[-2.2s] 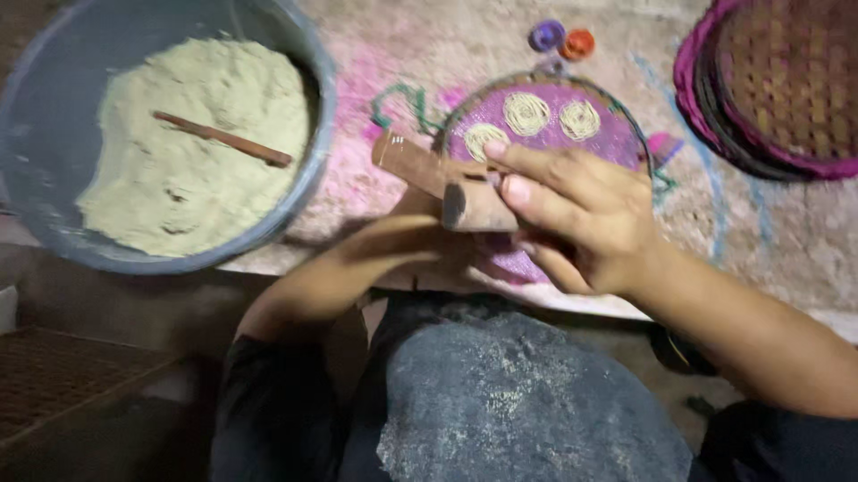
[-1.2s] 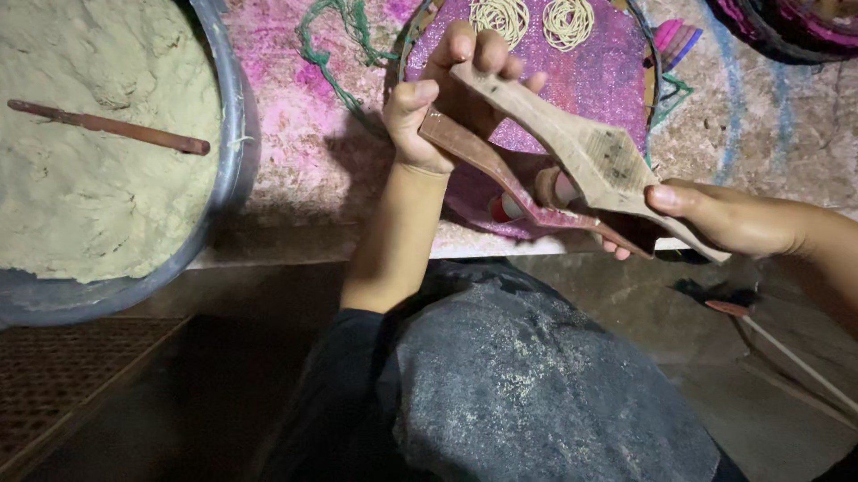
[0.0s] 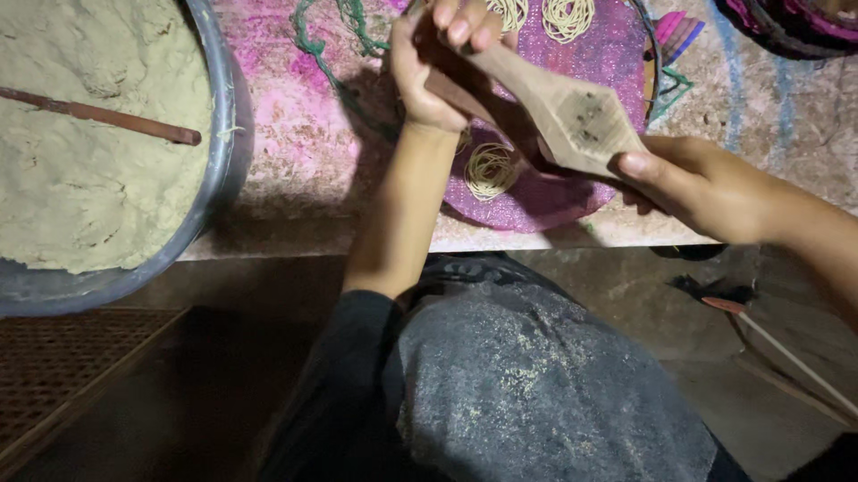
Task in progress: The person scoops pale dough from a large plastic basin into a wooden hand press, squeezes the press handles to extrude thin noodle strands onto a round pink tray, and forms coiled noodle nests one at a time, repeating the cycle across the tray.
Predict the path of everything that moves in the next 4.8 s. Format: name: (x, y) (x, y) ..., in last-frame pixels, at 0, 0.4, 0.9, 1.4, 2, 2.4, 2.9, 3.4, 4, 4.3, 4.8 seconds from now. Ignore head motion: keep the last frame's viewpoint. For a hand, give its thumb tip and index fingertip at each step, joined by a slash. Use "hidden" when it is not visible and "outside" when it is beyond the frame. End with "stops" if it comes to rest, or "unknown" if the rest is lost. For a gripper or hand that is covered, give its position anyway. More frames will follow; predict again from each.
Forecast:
pale wooden press plunger handle: (574, 123) (565, 122) (607, 83) (580, 68) (550, 31) (583, 19) (574, 1) (602, 77) (639, 41) (624, 28) (643, 7)
reddish wooden press barrel handle: (526, 145) (518, 135) (559, 107) (523, 111) (498, 39) (537, 49) (522, 6) (551, 113) (584, 44) (574, 34) (597, 17)
left hand: (414, 7)/(439, 28) (466, 81)/(500, 100) (455, 174)/(479, 125) outside outside outside (492, 37)/(509, 33) outside outside outside outside
right hand: (619, 161)/(619, 187) (622, 160)/(600, 179) (649, 130)/(616, 148) (625, 108)/(606, 148) (600, 64)/(596, 95) (628, 56)/(623, 91) (622, 38)/(621, 74) (664, 97)/(626, 142) (678, 67)/(669, 109) (669, 57)/(646, 88) (689, 43)/(678, 86)

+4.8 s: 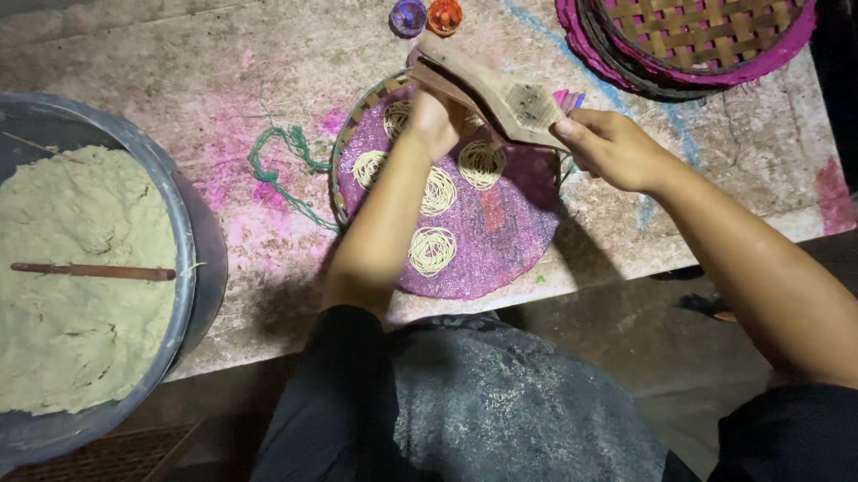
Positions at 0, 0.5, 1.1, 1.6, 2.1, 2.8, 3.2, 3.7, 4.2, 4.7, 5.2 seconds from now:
pale wooden press plunger handle: (517, 104) (549, 82) (448, 408) (290, 434) outside outside outside outside outside outside outside
reddish wooden press barrel handle: (485, 118) (518, 100) (318, 402) outside outside outside outside (10, 354) outside outside (8, 335)
thin brown wooden spatula: (94, 270) (94, 270) (94, 270) (94, 270) (94, 270) hidden hidden outside outside (41, 282) (30, 293)
left hand: (438, 61)/(472, 68) (460, 127)/(459, 89) (420, 385)/(457, 340) outside (12, 377)/(17, 362) outside outside (35, 326)/outside (41, 328)/outside (12, 307)/outside (38, 318)/outside
right hand: (558, 124)/(568, 154) (583, 110)/(587, 142) (518, 387)/(498, 285) (333, 380)/(350, 327) (83, 241)/(44, 212) (38, 212)/(29, 207) (55, 292)/(55, 280) (13, 269)/(16, 270) (43, 293)/(10, 284) (89, 298)/(44, 280) (34, 299)/(48, 290)

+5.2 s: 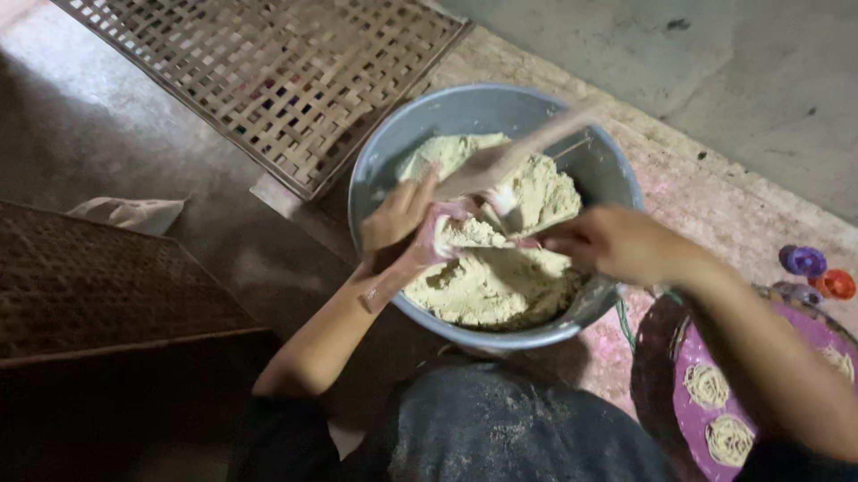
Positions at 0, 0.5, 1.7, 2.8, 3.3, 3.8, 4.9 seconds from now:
pale wooden press plunger handle: (489, 167) (461, 169) (424, 108) (380, 126) (729, 328) outside outside
reddish wooden press barrel handle: (440, 234) (409, 225) (424, 209) (357, 217) (539, 313) (733, 427) outside
thin brown wooden spatula: (526, 242) (534, 231) (496, 222) hidden (479, 245) stops
round woven tray with purple-pink liner: (757, 388) (757, 388) (757, 388) (757, 388) (757, 388) (757, 388) (716, 379)
left hand: (456, 239)/(430, 170) (433, 248)/(436, 208) (442, 213)/(424, 171) (386, 247)/(399, 218) (572, 347)/(575, 305) outside/(789, 450) (667, 321)/(667, 290)
right hand: (538, 252)/(521, 245) (575, 243)/(557, 230) (502, 247)/(491, 217) (500, 238)/(499, 188) (724, 346)/(819, 270) outside outside

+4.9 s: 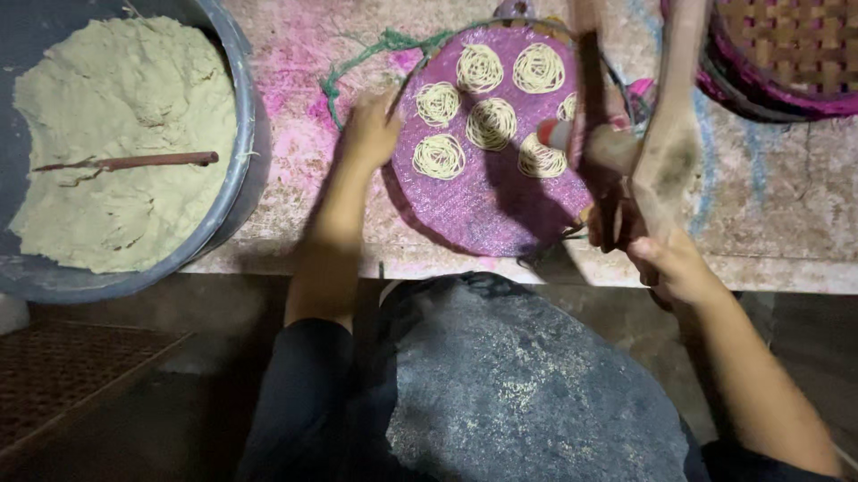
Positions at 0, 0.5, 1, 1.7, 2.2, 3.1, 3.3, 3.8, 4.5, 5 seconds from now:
pale wooden press plunger handle: (668, 161) (575, 191) (531, 172) (546, 166) (541, 148) (600, 212) (581, 196) (576, 192) (587, 181) (728, 202)
reddish wooden press barrel handle: (593, 134) (510, 222) (486, 190) (502, 178) (498, 168) (542, 232) (536, 205) (530, 192) (545, 186) (682, 188)
left hand: (412, 114)/(402, 80) (441, 114)/(488, 55) (401, 92)/(429, 82) (413, 77)/(440, 76) (460, 125)/(483, 152) (478, 113)/(517, 93) (476, 97)/(493, 105) (473, 83)/(489, 94) (520, 148)/(528, 176) (438, 195)/(444, 148)
right hand: (642, 243)/(609, 181) (623, 224)/(566, 253) (584, 213)/(577, 252) (590, 202)/(587, 234) (582, 179)/(573, 207) (636, 239)/(608, 278) (627, 235)/(617, 257) (618, 226)/(606, 249) (628, 212)/(610, 229) (718, 254)/(676, 241)

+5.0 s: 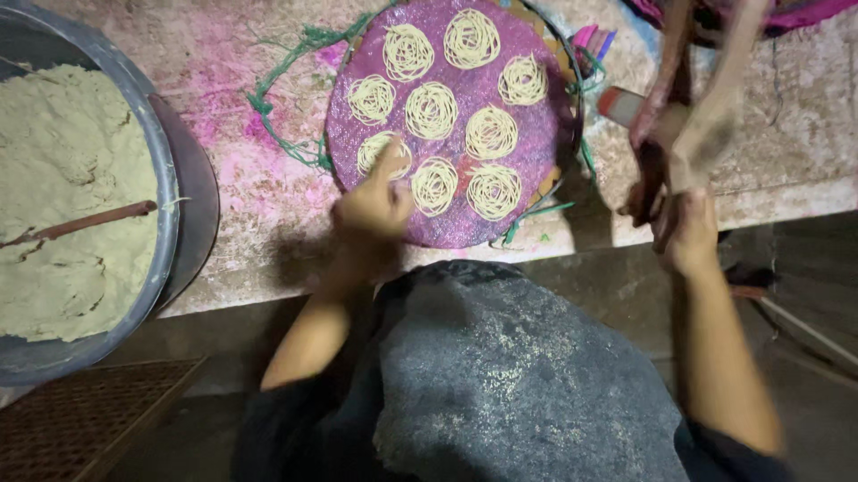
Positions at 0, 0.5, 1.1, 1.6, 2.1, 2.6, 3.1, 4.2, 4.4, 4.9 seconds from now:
pale wooden press plunger handle: (700, 134) (585, 176) (249, 219) (292, 298) (293, 278) (268, 263) (237, 246) (221, 270) (219, 270) (214, 279)
reddish wooden press barrel handle: (650, 127) (541, 152) (234, 255) (287, 337) (289, 319) (254, 305) (210, 297) (215, 314) (217, 313) (216, 322)
bright pink round mesh liner: hidden hidden hidden hidden outside outside outside (439, 124) stops
left hand: (398, 185)/(393, 135) (475, 187)/(469, 143) (303, 202)/(247, 189) (325, 268)/(279, 278) (318, 253)/(277, 255) (312, 250)/(269, 251) (275, 222)/(228, 219) (250, 255)/(209, 256) (256, 253)/(211, 258) (249, 255)/(195, 265)
right hand: (696, 191)/(653, 184) (586, 237)/(585, 211) (797, 27)/(796, 20) outside outside outside outside (542, 75)/(560, 64) (545, 57)/(563, 38) (545, 32)/(543, 31)

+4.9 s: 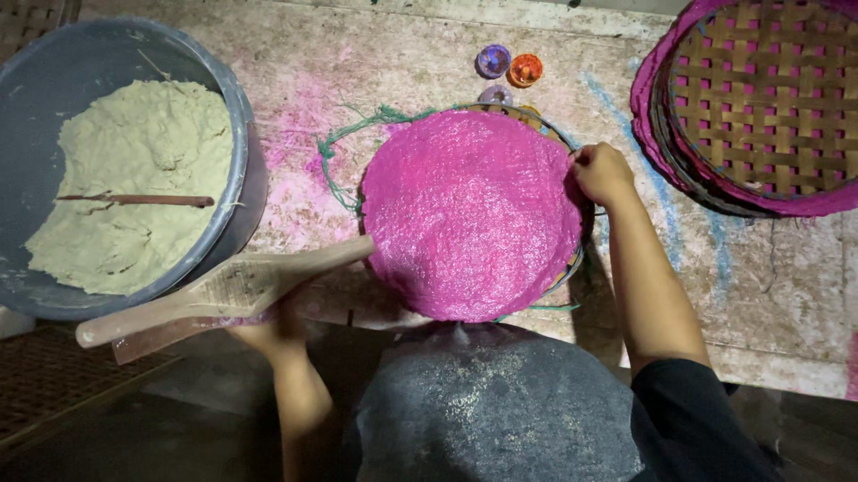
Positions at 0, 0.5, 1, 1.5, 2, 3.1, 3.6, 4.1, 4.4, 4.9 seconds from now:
pale wooden press plunger handle: (241, 285) (261, 268) (471, 192) (447, 219) (432, 207) (445, 177) (448, 189) (430, 165) (410, 156) (429, 131)
reddish wooden press barrel handle: (228, 323) (235, 302) (429, 222) (422, 244) (406, 229) (413, 192) (431, 218) (415, 193) (392, 179) (407, 152)
left hand: (277, 273)/(231, 269) (310, 259)/(255, 246) (426, 244)/(407, 164) (307, 183)/(340, 191) (302, 178)/(328, 184) (412, 231)/(407, 194) (333, 179)/(361, 151) (308, 137)/(342, 148) (289, 126)/(327, 135) (330, 110)/(362, 106)
right hand: (575, 164)/(573, 162) (585, 147)/(591, 134) (522, 246)/(502, 269) (494, 226)/(510, 248) (461, 218)/(492, 228) (482, 193)/(498, 205) (492, 188)/(506, 221) (455, 167)/(474, 178) (447, 159)/(471, 176) (463, 140)/(493, 159)

